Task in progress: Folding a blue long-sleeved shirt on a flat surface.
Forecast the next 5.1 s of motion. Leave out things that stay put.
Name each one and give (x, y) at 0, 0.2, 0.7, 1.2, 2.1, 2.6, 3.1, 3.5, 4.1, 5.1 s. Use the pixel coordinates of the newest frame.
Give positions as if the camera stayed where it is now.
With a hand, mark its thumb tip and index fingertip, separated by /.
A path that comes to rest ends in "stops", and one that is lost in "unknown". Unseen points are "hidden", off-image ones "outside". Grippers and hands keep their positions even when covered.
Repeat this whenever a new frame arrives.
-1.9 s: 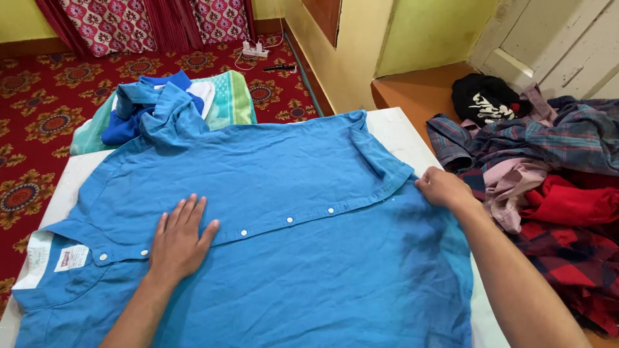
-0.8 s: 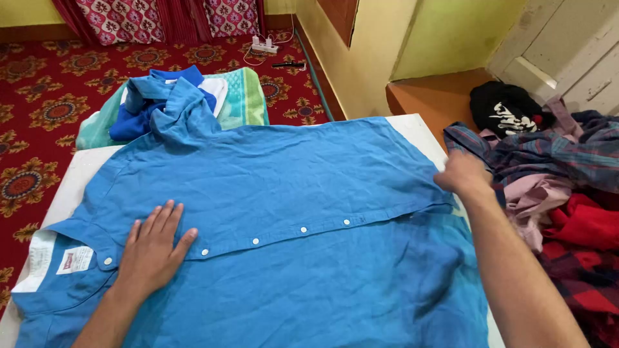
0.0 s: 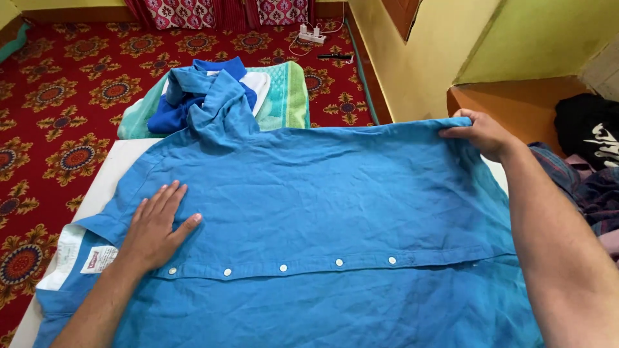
blue long-sleeved button-up shirt: (290, 249) (290, 250) (293, 251) (297, 249) (290, 269) (290, 269) (290, 269) (290, 269) (290, 269) (294, 240)
left hand: (198, 219)/(182, 186) (196, 216)/(179, 183) (200, 171)/(193, 147) (263, 165)/(257, 140) (279, 280)/(266, 238) (228, 331)/(211, 285) (222, 331)/(208, 285) (149, 344)/(129, 300) (149, 316)/(133, 280) (179, 317)/(161, 278)
right hand: (441, 137)/(446, 130) (453, 137)/(462, 125) (373, 158)/(382, 133) (369, 156)/(375, 134) (315, 300)/(315, 259) (320, 337)/(320, 292) (349, 320)/(359, 283) (459, 335)/(508, 302) (473, 314)/(497, 282) (495, 230)/(505, 229)

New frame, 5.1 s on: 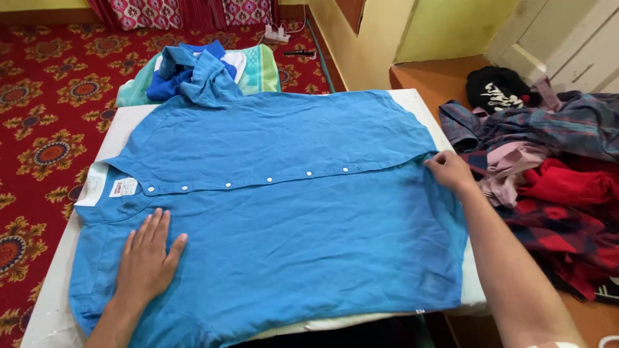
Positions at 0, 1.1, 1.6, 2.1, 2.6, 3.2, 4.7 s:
left hand: (182, 239)/(163, 212) (187, 225)/(170, 197) (172, 232)/(157, 203) (151, 280)/(128, 248) (129, 253)/(115, 224) (135, 245)/(117, 216) (239, 129)/(233, 112)
right hand: (426, 163)/(434, 163) (354, 200)/(367, 174) (397, 199)/(407, 176) (410, 241)/(424, 212) (421, 204)/(434, 181) (413, 187)/(431, 165) (282, 120)/(281, 102)

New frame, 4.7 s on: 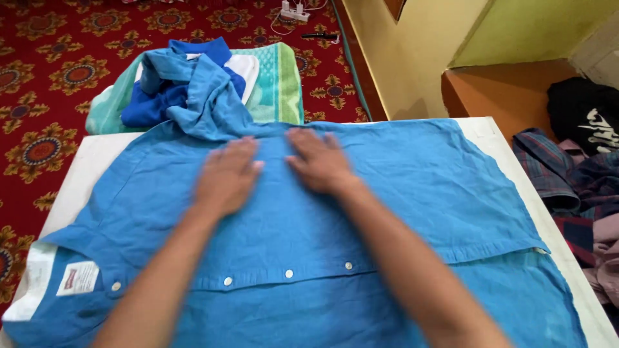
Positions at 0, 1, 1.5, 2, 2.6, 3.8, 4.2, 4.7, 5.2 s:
left hand: (250, 166)/(244, 141) (254, 228)/(242, 196) (183, 298)/(164, 260) (132, 340)/(110, 299) outside/(82, 330) (153, 333)/(126, 299) (139, 327)/(115, 287) (235, 201)/(221, 177) (207, 175)/(190, 150)
right hand: (305, 156)/(306, 129) (334, 218)/(339, 188) (408, 262)/(433, 233) (486, 290)/(508, 260) (501, 325)/(523, 292) (435, 287)/(452, 261) (450, 293)/(457, 257) (262, 211)/(259, 181) (336, 172)/(339, 150)

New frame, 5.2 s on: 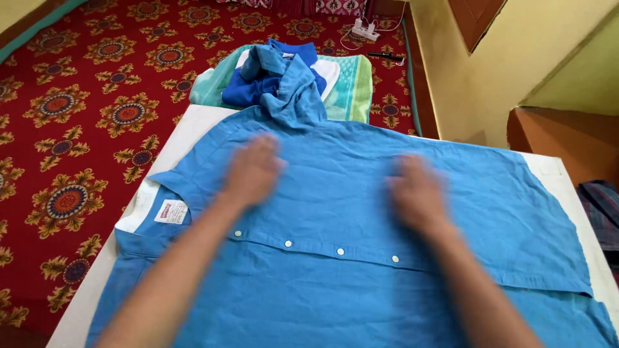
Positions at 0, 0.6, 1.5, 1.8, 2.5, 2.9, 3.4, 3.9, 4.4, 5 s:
left hand: (275, 161)/(265, 135) (291, 153)/(285, 124) (268, 170)/(258, 142) (316, 184)/(309, 155) (285, 213)/(274, 183) (300, 264)/(288, 224) (179, 272)/(177, 237) (171, 265)/(174, 231) (222, 304)/(218, 261) (238, 278)/(236, 243)
right hand: (396, 183)/(402, 163) (431, 164)/(441, 145) (471, 193)/(478, 170) (415, 198)/(420, 176) (438, 247)/(449, 221) (384, 281)/(394, 249) (501, 302)/(531, 283) (504, 317)/(528, 291) outside/(419, 312) (397, 304)/(407, 267)

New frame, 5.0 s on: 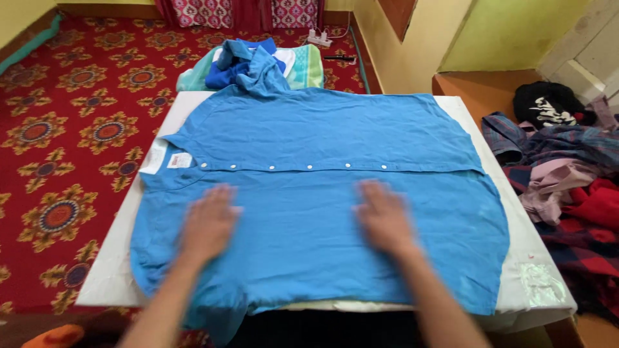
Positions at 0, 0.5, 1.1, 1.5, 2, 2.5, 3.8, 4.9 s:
left hand: (235, 213)/(230, 188) (274, 206)/(269, 180) (282, 225)/(272, 198) (248, 224)/(232, 197) (199, 237)/(182, 212) (162, 237)/(147, 215) (215, 208)/(209, 183) (202, 234)/(178, 206)
right hand: (359, 211)/(363, 184) (334, 210)/(334, 185) (339, 221)/(343, 193) (364, 226)/(372, 203) (418, 237)/(434, 216) (455, 232)/(472, 212) (397, 208)/(406, 183) (477, 244)/(499, 224)

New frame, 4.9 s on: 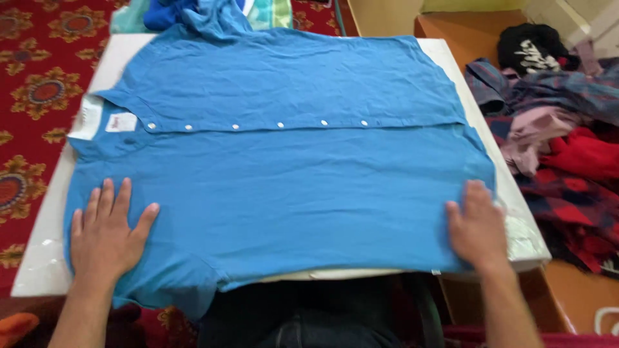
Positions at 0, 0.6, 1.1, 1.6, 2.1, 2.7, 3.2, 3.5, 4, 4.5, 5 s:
left hand: (156, 210)/(125, 180) (205, 114)/(191, 92) (215, 108)/(201, 86) (163, 94)/(146, 76) (265, 71)/(259, 51) (206, 109)/(186, 81) (272, 119)/(263, 97) (172, 122)/(160, 99) (172, 185)/(159, 153) (244, 201)/(241, 172) (241, 205)/(231, 176)
right hand: (449, 202)/(471, 180) (279, 117)/(283, 90) (352, 89)/(360, 71) (395, 74)/(406, 59) (351, 87)/(359, 66) (326, 106)/(322, 87) (319, 107)/(315, 92) (429, 116)/(438, 99) (391, 173)/(394, 143) (299, 206)/(301, 175) (295, 217)/(295, 186)

